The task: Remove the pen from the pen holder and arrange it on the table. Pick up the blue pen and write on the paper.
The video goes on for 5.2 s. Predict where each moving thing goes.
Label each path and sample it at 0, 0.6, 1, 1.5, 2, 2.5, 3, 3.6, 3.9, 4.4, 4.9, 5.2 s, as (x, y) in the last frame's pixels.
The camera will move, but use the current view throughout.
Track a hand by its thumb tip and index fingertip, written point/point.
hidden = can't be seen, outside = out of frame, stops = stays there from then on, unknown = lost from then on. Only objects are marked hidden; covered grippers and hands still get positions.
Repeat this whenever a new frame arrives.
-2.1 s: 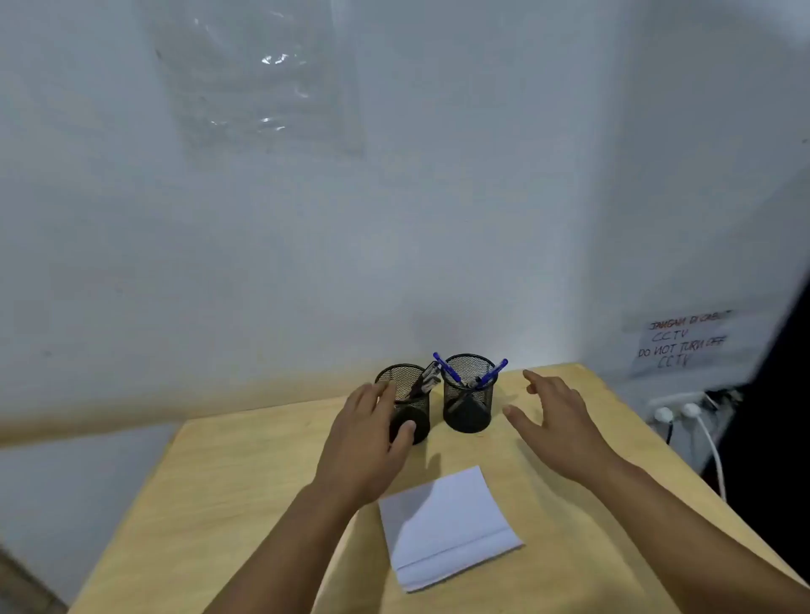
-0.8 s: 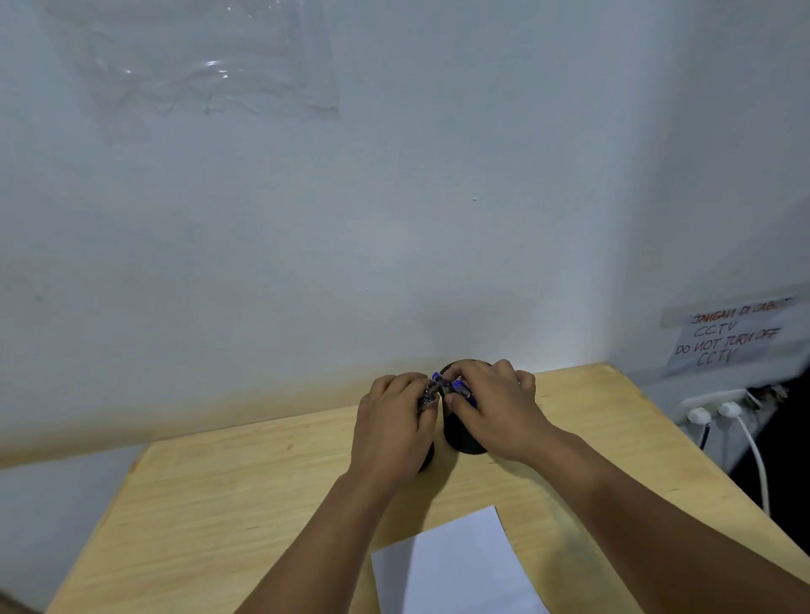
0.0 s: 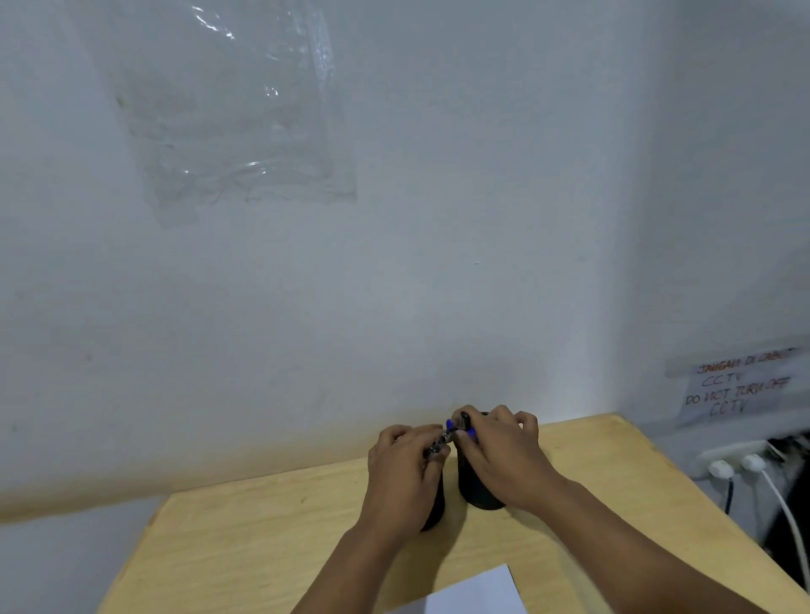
blue pen: (471, 433) (449, 427) outside outside outside outside outside outside outside outside outside (435, 604)
blue pen: (452, 427) (424, 403) outside outside outside stops
black pen: hidden (431, 422) outside outside outside stops
bunch of black pens: (437, 444) (378, 430) outside outside outside outside stops
left hand: (442, 443)/(455, 428) (376, 431)/(398, 405) (286, 546)/(294, 567) (272, 603)/(252, 598) outside outside/(318, 585) outside outside outside outside outside outside
right hand: (459, 424)/(451, 425) (430, 406)/(422, 403) (317, 558)/(323, 581) (284, 594)/outside outside outside outside outside (449, 588)/(442, 553) (455, 595)/(441, 553) (410, 602)/(399, 590) (412, 577)/(404, 566)

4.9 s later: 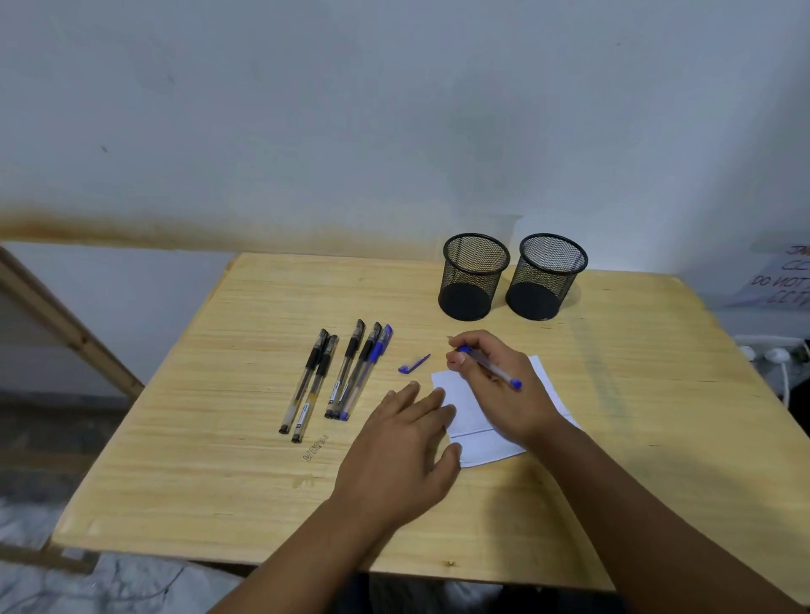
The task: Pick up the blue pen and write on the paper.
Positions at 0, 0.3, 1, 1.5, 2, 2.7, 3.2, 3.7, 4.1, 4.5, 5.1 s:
blue pen: (487, 365) (485, 354) (501, 339) (492, 344) (489, 346) (487, 345) (489, 347) (493, 347) stops
left hand: (455, 443)/(452, 405) (454, 444)/(453, 409) (453, 447)/(449, 419) stops
right hand: (459, 352)/(450, 344) (461, 340)/(454, 333) (462, 350)/(460, 336) (452, 356)/(454, 358) (448, 357)/(452, 359) (446, 355)/(450, 360) (447, 358)/(451, 361) (451, 357)/(454, 361) stops

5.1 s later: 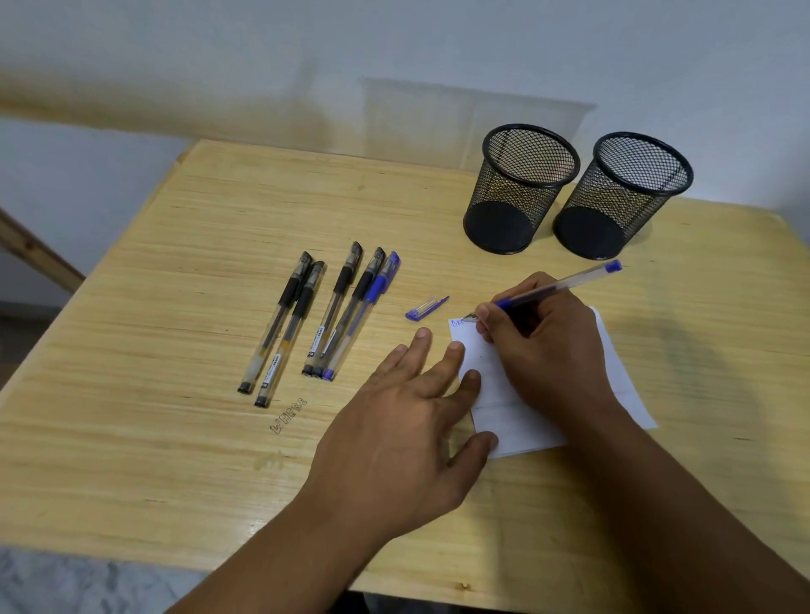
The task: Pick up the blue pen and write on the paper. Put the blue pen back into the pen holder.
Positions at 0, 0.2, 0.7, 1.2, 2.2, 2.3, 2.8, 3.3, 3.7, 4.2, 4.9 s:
blue pen: (547, 290) (548, 293) (587, 287) (626, 303) (735, 363) (755, 357) (778, 368) (788, 406) (751, 433) (726, 274) (615, 145)
blue pen cap: (427, 308) (427, 308) (427, 308) (427, 308) (448, 300) (472, 308) (540, 359) (557, 375) (576, 402) (610, 344) hidden
left hand: (483, 435)/(468, 382) (484, 437)/(469, 381) (486, 437)/(471, 380) (487, 434)/(493, 361) (433, 298)/(436, 299) (463, 313)/(467, 308) (518, 370)/(532, 348) (548, 388)/(563, 364) (558, 402)/(565, 383) (600, 367)/(651, 349) (533, 233)/(500, 192)
right hand: (483, 302)/(490, 304) (483, 306)/(491, 305) (522, 286)/(524, 297) (556, 297)/(556, 300) (622, 353)/(627, 354) (626, 350)/(640, 344) (619, 368)/(636, 355) (612, 398)/(626, 380) (596, 414)/(613, 400) (632, 307)/(633, 285) (656, 144)/(635, 158)

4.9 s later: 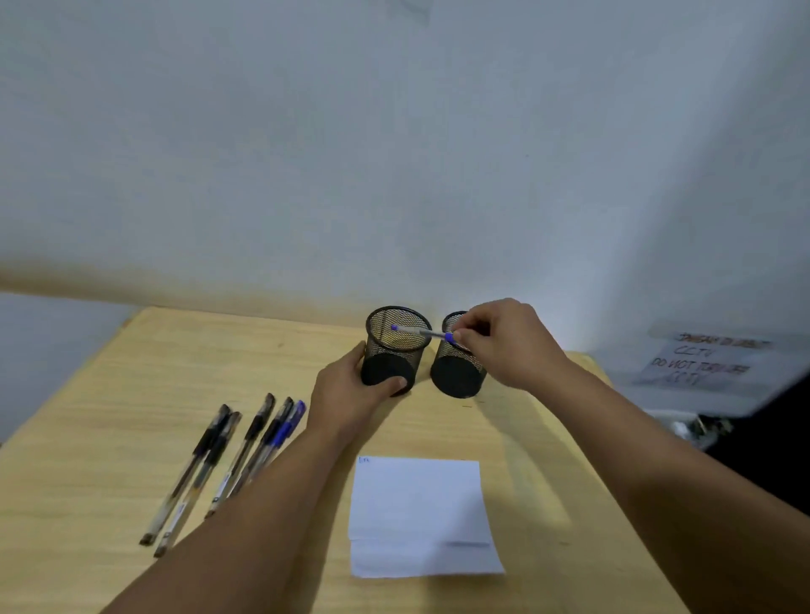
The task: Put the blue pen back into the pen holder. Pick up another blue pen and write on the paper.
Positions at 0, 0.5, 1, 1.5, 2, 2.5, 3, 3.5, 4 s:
blue pen: (433, 334) (404, 344) stops
blue pen: (276, 442) (276, 442) (276, 442) (276, 442) (290, 435) (410, 441) (426, 461) (416, 459) (437, 518)
blue pen cap: (296, 411) (296, 411) (296, 411) (296, 411) (323, 386) (415, 373) (412, 440) (404, 440) (329, 447)
left hand: (404, 382)/(383, 351) (405, 380)/(385, 354) (337, 427)/(325, 378) (226, 512)/(252, 472) (247, 508)/(257, 485) (385, 511)/(384, 500) (406, 438)/(415, 437) (396, 429)/(402, 433) (336, 417)/(331, 412)
right hand: (462, 330)/(452, 338) (413, 330)/(409, 336) (374, 349)/(364, 341) (297, 415)/(306, 407) (308, 389)/(321, 378) (408, 396)/(412, 360) (423, 456)/(419, 459) (406, 451)/(403, 460) (421, 469)/(418, 443)

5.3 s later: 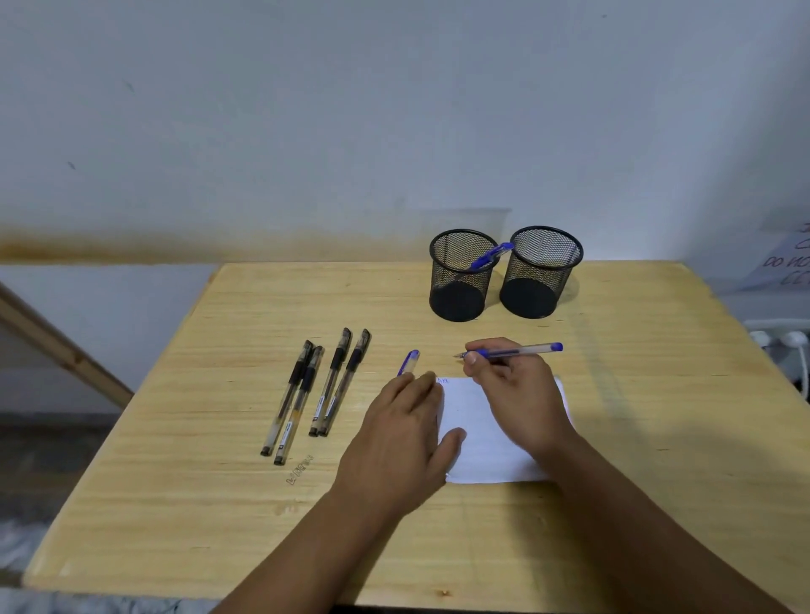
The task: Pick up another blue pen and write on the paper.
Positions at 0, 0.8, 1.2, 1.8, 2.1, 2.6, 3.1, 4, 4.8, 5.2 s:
blue pen: (511, 352) (512, 355) (511, 356) (508, 355) (510, 357) (513, 354) (513, 354) (512, 356) (541, 342) (582, 364)
left hand: (459, 427)/(439, 387) (453, 420)/(441, 377) (454, 423)/(439, 385) (454, 421)/(439, 382) (454, 423)/(439, 385) (454, 422)/(439, 383) (453, 423)/(439, 384) (454, 423)/(440, 383) (456, 421)/(439, 382) (427, 385)/(424, 415)
right hand: (471, 353)/(467, 349) (465, 368)/(477, 366) (464, 364)/(477, 369) (464, 368)/(476, 371) (466, 370)/(478, 372) (466, 369)/(478, 369) (467, 367)/(481, 368) (466, 370)/(479, 368) (493, 348)/(500, 346) (522, 369)/(529, 368)

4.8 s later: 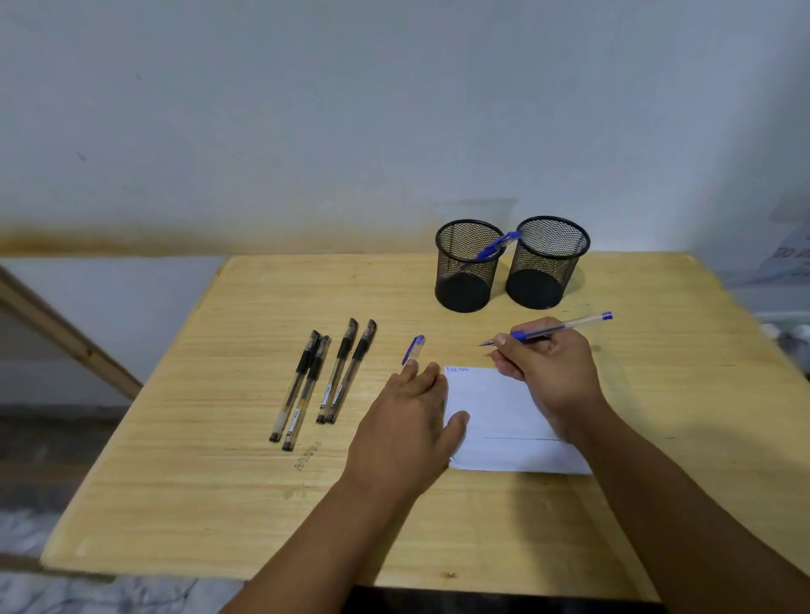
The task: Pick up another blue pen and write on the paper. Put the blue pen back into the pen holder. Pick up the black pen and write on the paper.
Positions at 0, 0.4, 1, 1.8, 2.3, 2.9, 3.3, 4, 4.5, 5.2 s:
blue pen: (548, 330) (585, 350) (592, 386) (577, 366) (568, 380) (541, 290) (521, 246) (494, 242) (487, 248) (487, 248)
black pen: (352, 371) (352, 371) (352, 371) (352, 371) (352, 371) (352, 371) (352, 371) (352, 371) (352, 371) (379, 351)
blue pen cap: (413, 349) (413, 349) (417, 362) (476, 375) (488, 382) (515, 347) (572, 250) (514, 228) stops
left hand: (463, 409)/(445, 371) (434, 373)/(431, 403) (403, 358)/(416, 357) (460, 380)/(470, 366) (468, 381)/(481, 374) (511, 368)/(502, 339) (487, 302)/(441, 272) (465, 305)/(451, 273) (357, 396)/(363, 372) (343, 411)/(355, 391)
right hand: (499, 337)/(507, 335) (528, 357)/(536, 357) (537, 396)/(544, 394) (508, 373)/(519, 363) (507, 387)/(519, 375) (528, 315)/(534, 312) (549, 242)/(535, 248) (500, 236)/(491, 223) (403, 321)/(393, 300) (395, 313)/(407, 300)

